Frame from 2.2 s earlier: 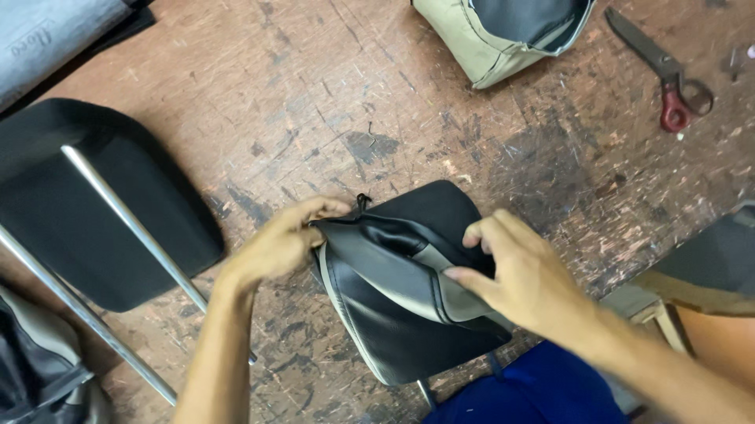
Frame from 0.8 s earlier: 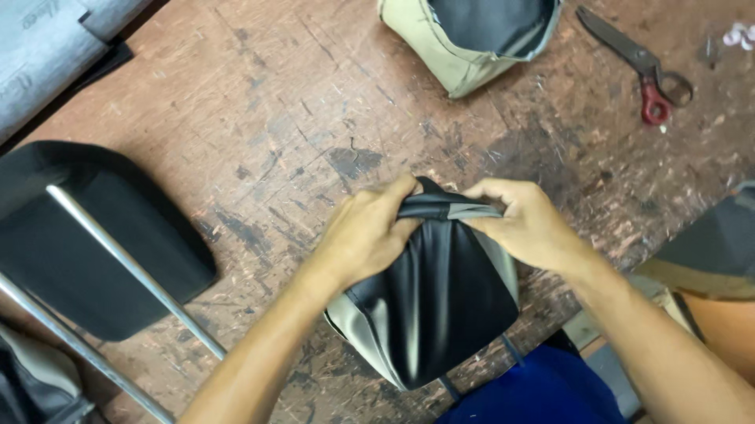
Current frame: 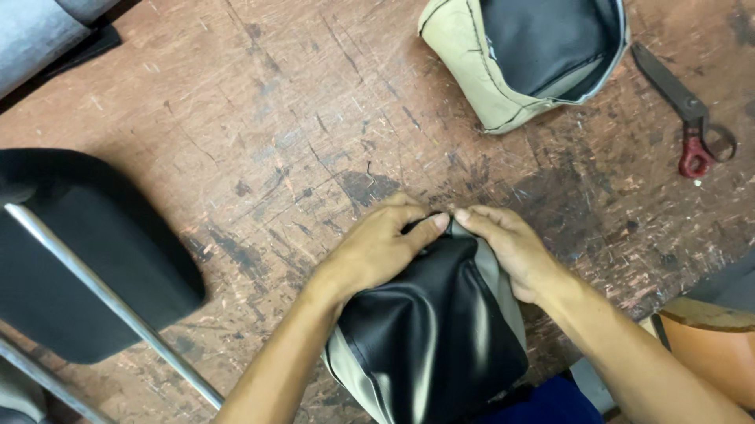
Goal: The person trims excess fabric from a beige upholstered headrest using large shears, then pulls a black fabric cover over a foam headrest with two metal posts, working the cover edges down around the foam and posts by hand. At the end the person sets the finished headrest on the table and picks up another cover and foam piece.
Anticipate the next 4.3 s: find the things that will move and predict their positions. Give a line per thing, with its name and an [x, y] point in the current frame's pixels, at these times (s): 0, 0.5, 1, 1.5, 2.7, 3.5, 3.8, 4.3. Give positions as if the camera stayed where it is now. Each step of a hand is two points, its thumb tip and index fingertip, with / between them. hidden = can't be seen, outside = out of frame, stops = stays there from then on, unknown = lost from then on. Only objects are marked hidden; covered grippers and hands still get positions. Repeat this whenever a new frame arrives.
black foam headrest with two metal posts: [427, 320] [432, 307] [420, 306] outside outside outside [517, 404] [462, 322]
black and grey leather headrest cover: [427, 324] [432, 310] [420, 306] outside outside outside outside [494, 386]
left hand: [446, 222]/[437, 228] [426, 191]/[401, 203] [306, 322]/[295, 287] outside outside outside outside [421, 406]/[426, 381]
right hand: [465, 213]/[453, 226] [439, 188]/[452, 202] [445, 176]/[429, 195] [638, 341]/[583, 316] [589, 403]/[567, 387] outside outside [526, 387]/[510, 353]

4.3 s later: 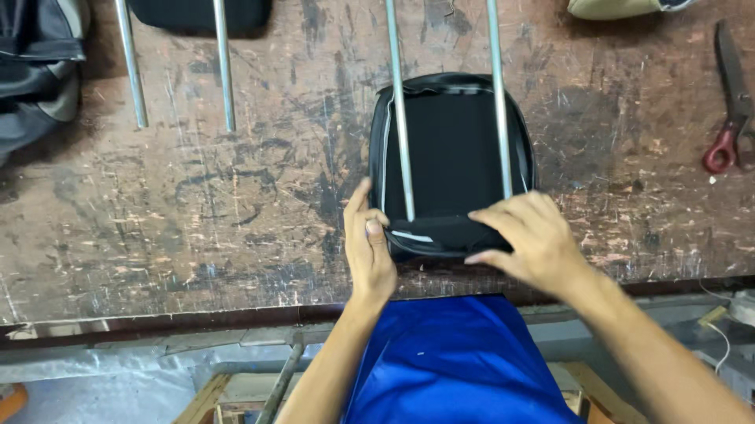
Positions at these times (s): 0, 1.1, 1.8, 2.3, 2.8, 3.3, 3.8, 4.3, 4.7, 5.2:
black foam headrest with two metal posts: [451, 167] [439, 148] [437, 133] [429, 144] [488, 113] [552, 253] [488, 310] [459, 328] [421, 320] [422, 326]
black and grey leather headrest cover: [446, 241] [461, 223] [458, 201] [457, 218] [484, 166] [546, 298] [476, 355] [437, 379] [403, 383] [390, 364]
left hand: [375, 221]/[387, 219] [443, 221]/[455, 201] [464, 215]/[450, 180] [440, 220]/[446, 201] [445, 142]/[440, 120] [501, 303]/[477, 201] [442, 335]/[399, 314] [379, 393]/[365, 348] [363, 396]/[334, 344] [379, 308]/[377, 309]
right hand: [472, 260]/[477, 216] [491, 259]/[486, 211] [472, 196]/[481, 203] [511, 213]/[496, 184] [571, 185]/[568, 156] [603, 307]/[612, 268] [507, 351]/[543, 324] [483, 401]/[492, 377] [424, 405]/[439, 388] [422, 363]/[424, 359]

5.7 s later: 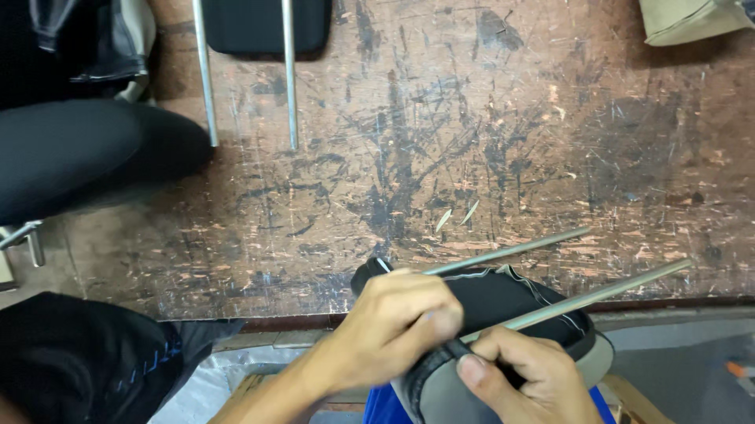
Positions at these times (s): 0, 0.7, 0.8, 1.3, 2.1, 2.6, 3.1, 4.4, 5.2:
black foam headrest with two metal posts: [490, 330] [490, 324] [487, 322] [485, 303] [543, 270] [500, 192] [506, 196] [507, 222] [504, 214]
black and grey leather headrest cover: [448, 383] [481, 366] [478, 361] [480, 330] [576, 315] [478, 254] [516, 262] [524, 295] [537, 288]
left hand: [468, 334]/[451, 328] [437, 280]/[421, 306] [437, 265]/[418, 289] [384, 268]/[409, 264] [681, 358]/[611, 330] [621, 249]/[591, 253] [468, 288]/[452, 260] [529, 321]/[522, 290] [535, 306]/[529, 302]
right hand: [471, 366]/[480, 375] [567, 321]/[566, 300] [555, 298]/[551, 302] [598, 278]/[584, 276] [674, 188]/[613, 194] [642, 114]/[607, 95] [570, 272]/[569, 253] [535, 287]/[535, 280] [548, 212]/[536, 215]

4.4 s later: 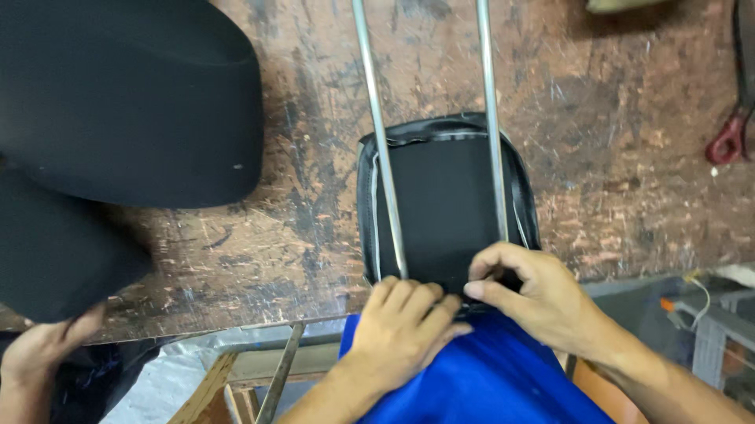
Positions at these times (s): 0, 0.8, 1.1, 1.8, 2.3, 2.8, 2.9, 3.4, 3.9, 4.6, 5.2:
black and grey leather headrest cover: [460, 300] [471, 296] [469, 296] [462, 286] [464, 282] [458, 305] [457, 305] [466, 307] [466, 306] [454, 291] [442, 294]
left hand: [463, 330]/[455, 298] [465, 321]/[460, 316] [486, 311]/[463, 317] [511, 353]/[509, 339] [514, 289]/[504, 283] [464, 278]/[449, 281] [463, 280]/[447, 282] [466, 279]/[447, 290] [448, 245]/[433, 273] [309, 219]/[305, 251] [437, 306]/[415, 292]
right hand: [472, 289]/[473, 280] [484, 208]/[474, 209] [477, 209]/[471, 215] [477, 249]/[465, 243] [484, 299]/[485, 294] [469, 317]/[477, 280] [457, 325]/[468, 280] [482, 325]/[493, 315] [487, 325]/[494, 313] [593, 194]/[613, 215] [461, 302]/[480, 279]

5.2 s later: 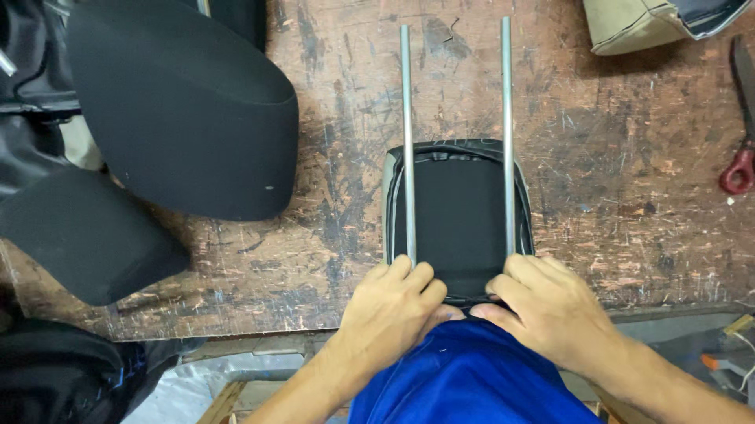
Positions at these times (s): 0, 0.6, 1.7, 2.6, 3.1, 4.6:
black foam headrest with two metal posts: [458, 226] [456, 232] [456, 229] [468, 226] [463, 228] [474, 205]
black and grey leather headrest cover: [460, 306] [443, 307] [442, 302] [466, 312] [476, 310] [470, 217]
left hand: [455, 318]/[434, 303] [386, 197]/[378, 201] [394, 189]/[399, 172] [450, 290]/[430, 310] [439, 258]/[417, 291] [472, 277]/[458, 278]
right hand: [479, 316]/[497, 294] [453, 314]/[453, 295] [455, 303]/[457, 291] [478, 308]/[513, 296] [538, 260]/[558, 287] [504, 263]/[512, 250]

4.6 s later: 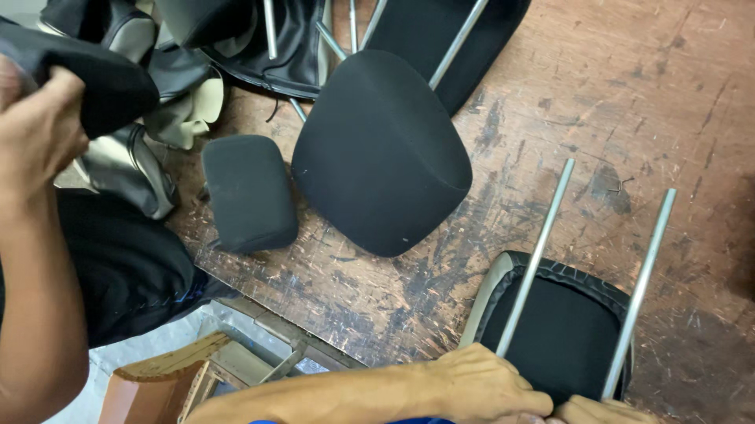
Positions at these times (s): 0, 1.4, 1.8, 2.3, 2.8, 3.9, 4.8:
black foam headrest with two metal posts: [554, 342] [565, 373] [559, 371] [553, 387] [553, 363] [574, 353] [585, 363]
black and grey leather headrest cover: [549, 353] outside outside outside outside [548, 417] outside
left hand: [538, 423]/[520, 413] [528, 416]/[501, 404] [538, 419]/outside [503, 400]/[458, 397] outside [544, 389]/[537, 385] [548, 406]/[551, 393]
right hand: [553, 411]/[567, 404] [628, 410]/outside [610, 412]/outside outside outside [606, 392]/[608, 414] [626, 334]/[612, 341]

